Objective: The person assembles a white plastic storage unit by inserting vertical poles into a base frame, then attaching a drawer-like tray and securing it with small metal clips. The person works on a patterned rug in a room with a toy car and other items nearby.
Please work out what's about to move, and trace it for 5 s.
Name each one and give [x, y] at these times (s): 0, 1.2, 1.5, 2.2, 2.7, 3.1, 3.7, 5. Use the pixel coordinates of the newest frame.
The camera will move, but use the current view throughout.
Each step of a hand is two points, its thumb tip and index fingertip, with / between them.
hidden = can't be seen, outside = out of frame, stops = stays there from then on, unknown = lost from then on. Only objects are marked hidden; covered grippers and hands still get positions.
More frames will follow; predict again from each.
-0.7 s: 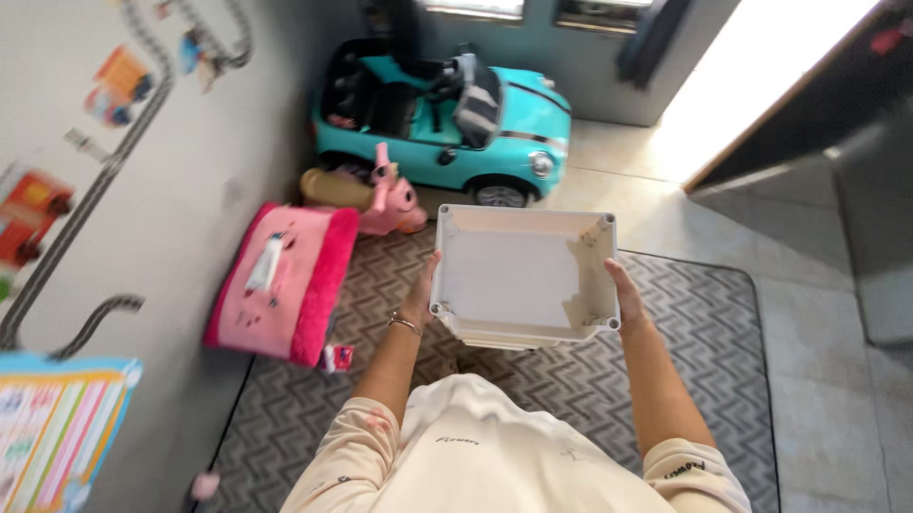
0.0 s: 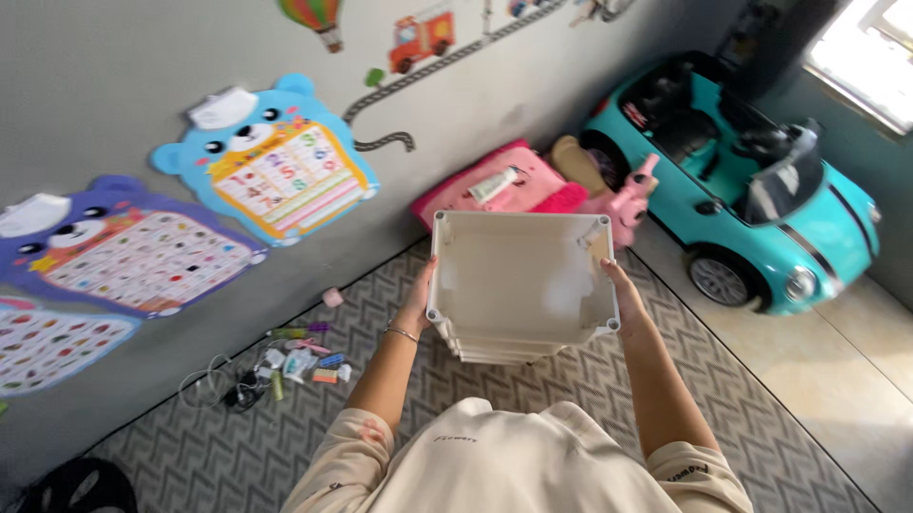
white plastic tiered storage rack: [522, 285] [368, 202] [364, 195] [361, 192] [347, 176] [345, 173] [345, 173] hidden
left hand: [433, 258]/[458, 258] [292, 220]/[316, 219] [291, 209]/[314, 209] [289, 206]/[309, 207] [285, 178]/[277, 177] [321, 160]/[295, 130] [424, 229]/[420, 185] [588, 484]/[643, 447]
right hand: [606, 262]/[589, 261] [409, 151]/[402, 169] [402, 146]/[398, 162] [401, 147]/[399, 156] [402, 124]/[423, 115] [413, 166]/[443, 129] [494, 279]/[539, 257] outside

